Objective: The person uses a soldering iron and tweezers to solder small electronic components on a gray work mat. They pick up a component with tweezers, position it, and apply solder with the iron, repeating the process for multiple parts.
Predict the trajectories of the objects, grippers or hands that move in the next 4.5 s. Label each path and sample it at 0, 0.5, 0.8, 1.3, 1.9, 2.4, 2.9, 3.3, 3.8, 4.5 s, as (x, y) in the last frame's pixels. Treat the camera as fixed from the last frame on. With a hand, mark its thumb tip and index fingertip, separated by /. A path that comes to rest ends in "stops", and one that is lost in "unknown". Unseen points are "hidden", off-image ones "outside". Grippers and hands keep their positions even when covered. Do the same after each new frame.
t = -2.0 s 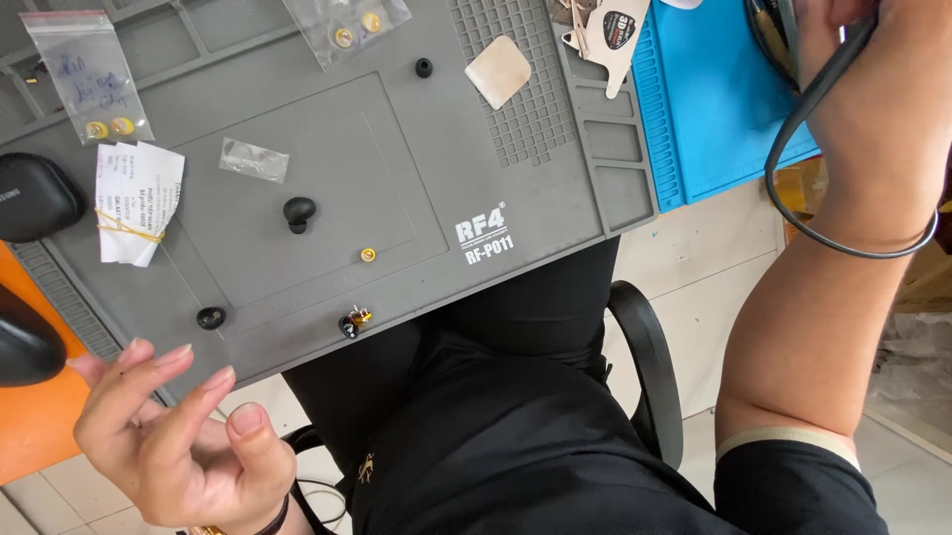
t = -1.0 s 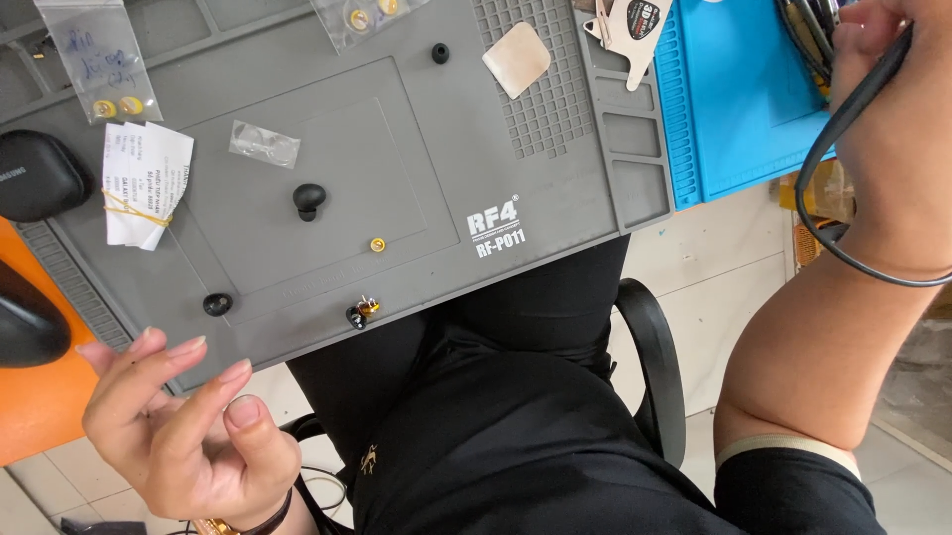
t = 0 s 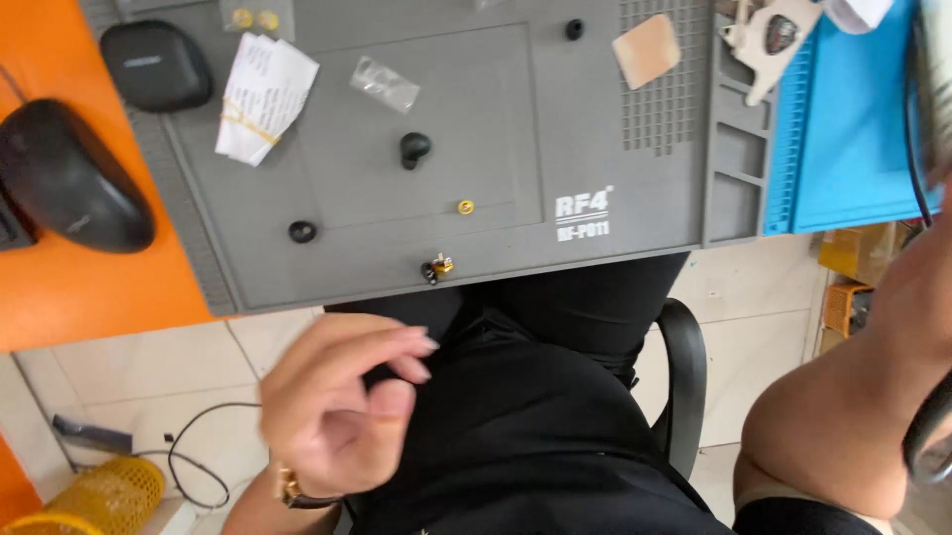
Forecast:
green-handled soldering iron: (840, 200) (606, 275) (522, 259) (509, 214) (505, 217) (505, 221) (622, 283) (660, 306) (619, 324) (553, 337)
metal tweezers: hidden (335, 378) (245, 342) (299, 371) (338, 353) (340, 348) stops
opened black earbud with circuit board: (431, 270) (431, 270) (431, 270) (423, 251) (421, 255) (420, 256) (372, 261) (374, 262) (370, 262) (366, 260)
amber tape-wrapped battery: (443, 266) (443, 266) (443, 261) (443, 252) (440, 257) (441, 258) (388, 262) (390, 261) (385, 260) (380, 259)
left hand: (398, 383)/(409, 332) (381, 372)/(381, 338) (299, 309)/(287, 298) (365, 316)/(332, 309) (361, 286)/(386, 293) (354, 281)/(386, 291) (341, 294)/(391, 300) (354, 287)/(392, 299) (352, 287)/(392, 298) (342, 284)/(387, 297)
right hand: (849, 244)/(863, 231) (511, 323)/(557, 344) (458, 264)/(484, 304) (449, 239)/(479, 278) (448, 241)/(476, 282) (447, 240)/(473, 282) (671, 374)/(598, 322) (668, 334)/(653, 326) (607, 327)/(601, 300) (535, 331)/(543, 322)

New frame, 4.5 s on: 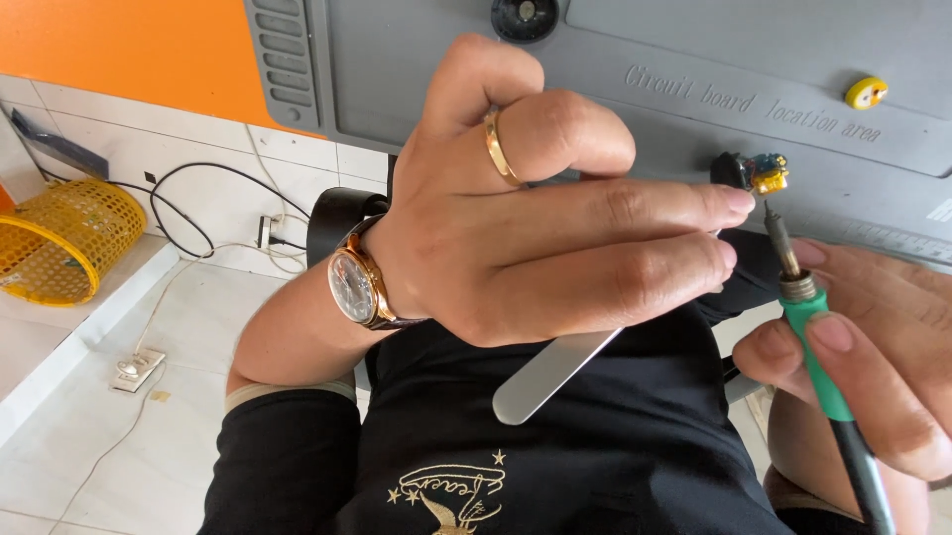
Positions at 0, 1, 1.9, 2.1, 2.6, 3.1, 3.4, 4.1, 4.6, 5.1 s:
green-handled soldering iron: (823, 357) (812, 352) (810, 357) (802, 351) (804, 364) (846, 373) (869, 379) (864, 374) (866, 377) (874, 381)
metal tweezers: (595, 336) (595, 335) (589, 324) (586, 322) (578, 319) (584, 320) (575, 355) (602, 355) (593, 352) (601, 326)
opened black earbud with circuit board: (735, 171) (735, 168) (744, 165) (741, 165) (738, 165) (761, 176) (764, 177) (771, 168) (774, 148) (759, 131)
amber tape-wrapped battery: (771, 181) (769, 180) (775, 181) (772, 180) (772, 177) (789, 187) (800, 185) (812, 171) (817, 154) (812, 139)
left hand: (669, 212)/(695, 250) (671, 203)/(704, 249) (679, 204)/(703, 248) (679, 200)/(702, 246) (674, 194)/(700, 248) (719, 232)/(711, 250) (717, 258)/(705, 276) (736, 241)/(741, 251) (742, 237)/(733, 240) (727, 188)/(729, 219)
right hand: (768, 319)/(832, 337) (767, 309)/(820, 327) (765, 310)/(816, 323) (758, 316)/(807, 324) (758, 322)/(814, 333) (797, 337)/(859, 341) (816, 332)/(885, 346) (811, 332)/(888, 342) (815, 335)/(888, 337) (816, 334)/(904, 338)

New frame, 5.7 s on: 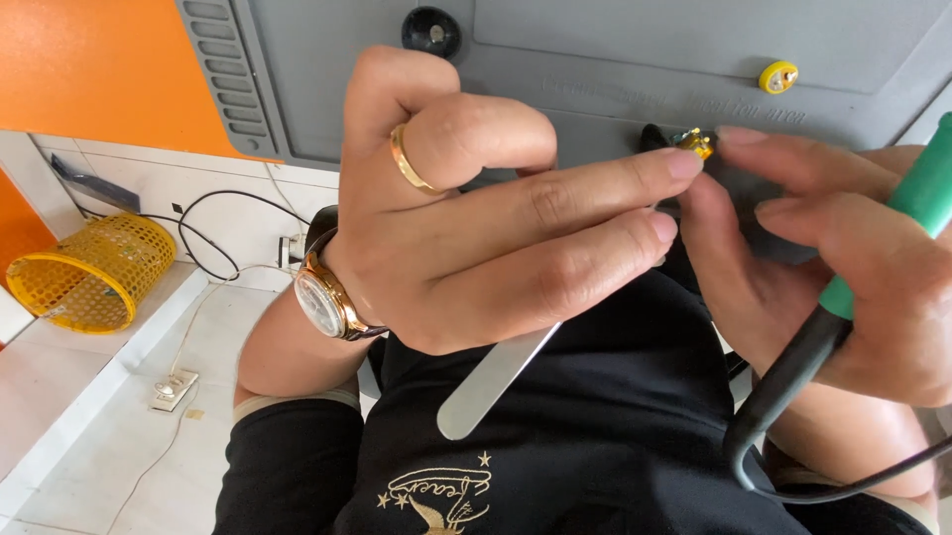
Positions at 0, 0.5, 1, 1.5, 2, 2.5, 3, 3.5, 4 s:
green-handled soldering iron: (915, 208) (907, 206) (903, 210) (880, 314) (867, 378) (816, 359) (812, 358) (811, 357) (856, 371)
metal tweezers: (535, 333) (533, 331) (529, 336) (522, 361) (525, 398) (531, 395) (530, 395) (527, 393) (524, 378)
opened black earbud with circuit board: (660, 140) (684, 138) (683, 140) (666, 156) (653, 175) (659, 178) (658, 182) (657, 183) (664, 173)
amber tape-wrapped battery: (699, 146) (702, 146) (701, 149) (692, 164) (690, 176) stops
left hand: (610, 197)/(645, 225) (594, 193)/(636, 221) (592, 204)/(638, 225) (587, 219)/(625, 249) (595, 284)/(611, 270) (606, 282)/(619, 269) (605, 285)/(619, 272) (588, 286)/(614, 272) (607, 254)/(615, 256)
right hand: (697, 167)/(790, 224) (718, 154)/(788, 214) (718, 157)/(785, 215) (944, 496)/(810, 292) (851, 336)/(821, 273) (759, 321)/(822, 296) (761, 319)/(817, 304) (764, 312)/(811, 308) (793, 332)/(869, 307)

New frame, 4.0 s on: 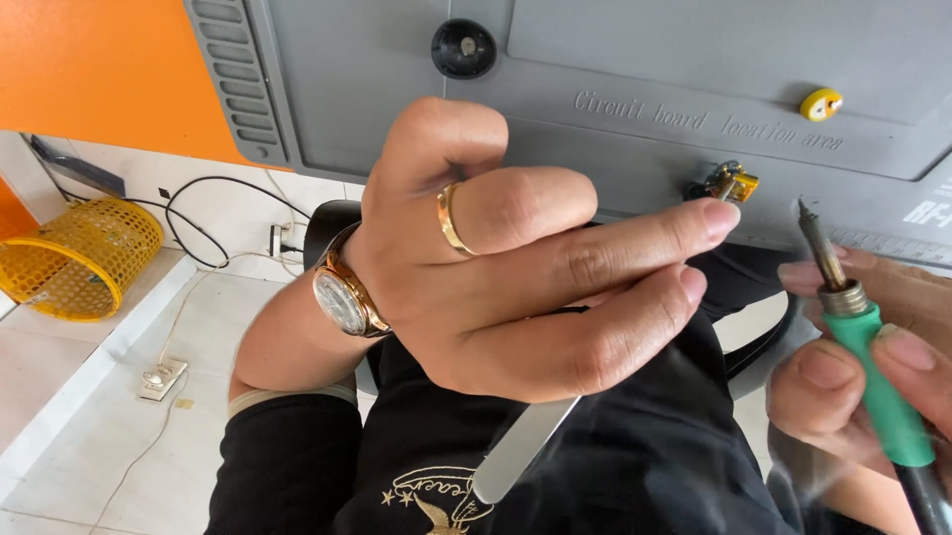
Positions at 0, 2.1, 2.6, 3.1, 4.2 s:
metal tweezers: (558, 404) (251, 270) (319, 232) (526, 423) (905, 308)
opened black earbud with circuit board: (708, 183) (713, 208) (713, 208) (713, 208) (685, 196)
left hand: (654, 273)/(657, 274) (339, 228)/(289, 198) (394, 173)/(370, 150) (611, 265)/(545, 276) (700, 205)/(706, 161)

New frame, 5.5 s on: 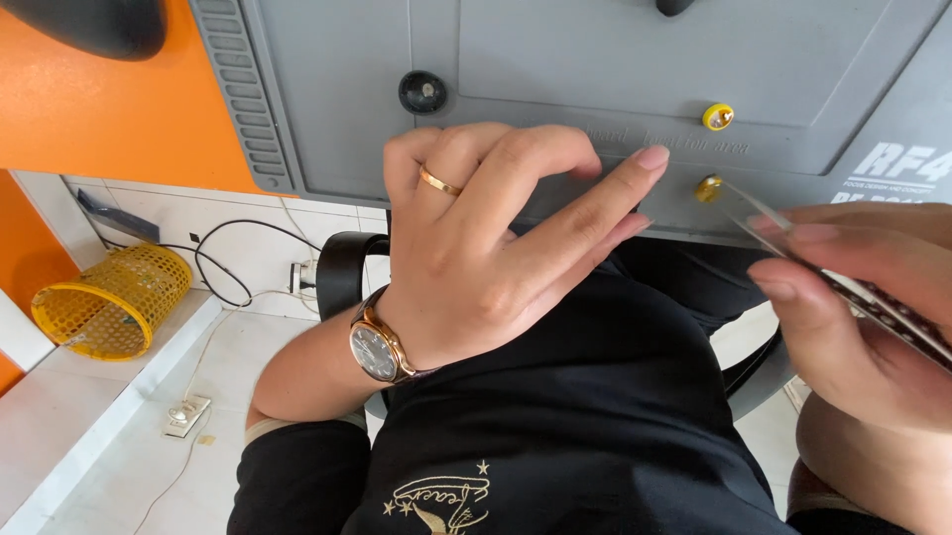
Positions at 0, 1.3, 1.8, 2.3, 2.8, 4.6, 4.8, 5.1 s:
metal tweezers: (851, 288) (842, 223) (827, 291) (833, 302) (762, 404) (518, 288) (536, 296) (527, 287)
opened black earbud with circuit board: hidden (639, 187) (638, 191) (640, 203) (637, 195) (669, 190) (661, 185) (653, 178)
amber tape-wrapped battery: (710, 189) (782, 148) stops
yellow coin cell battery: (718, 116) (718, 116) (676, 193) (685, 196) stops
left hand: (638, 189)/(656, 156) (643, 190)/(648, 148) (644, 189)/(648, 147) (648, 192)/(659, 152) (667, 352)/(690, 306) (583, 217)/(629, 239) (595, 210)/(637, 234) (593, 209)/(629, 220)
right hand: (762, 264)/(803, 243) (763, 188)/(827, 180) (741, 262)/(775, 235) (765, 297)/(807, 268) (733, 423)/(736, 386) unknown

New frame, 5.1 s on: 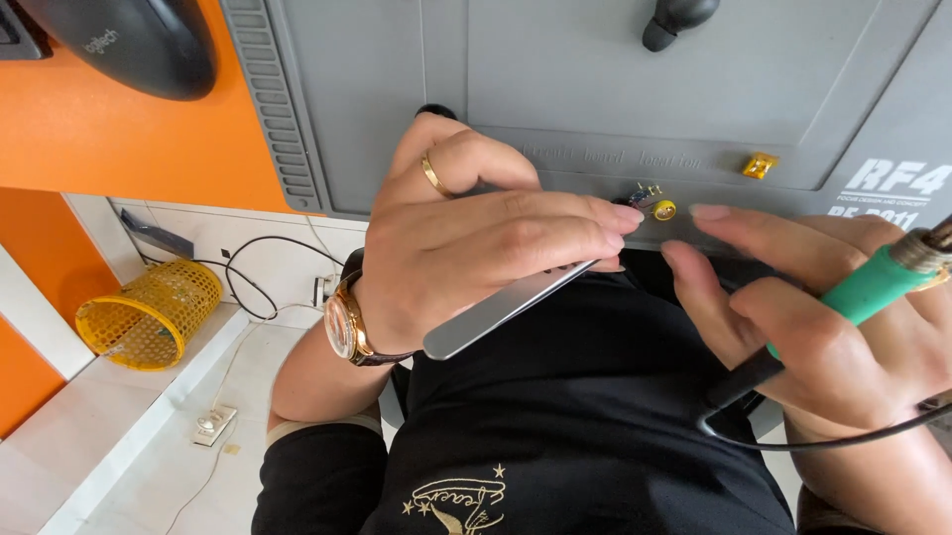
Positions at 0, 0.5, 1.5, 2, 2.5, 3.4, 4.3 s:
green-handled soldering iron: (860, 294) (848, 265) (865, 262) (859, 254) (844, 245) (851, 259) (879, 272)
metal tweezers: (524, 294) (528, 290) (520, 287) (529, 290) (555, 299) (559, 306) (539, 310)
yellow coin cell battery: (663, 210) (665, 205) (653, 195) (653, 195) (648, 195) (655, 190) (645, 170)
left hand: (577, 227)/(612, 236) (578, 227)/(615, 232) (571, 216)/(611, 225) (577, 214)/(610, 228) (586, 206)/(622, 228) (596, 227)/(623, 227) (587, 230)/(618, 233)
right hand: (678, 240)/(771, 320) (691, 206)/(756, 292) (672, 216)/(752, 315) (674, 212)/(734, 279) (678, 208)/(729, 282) (672, 212)/(729, 268) (706, 225)/(743, 265)

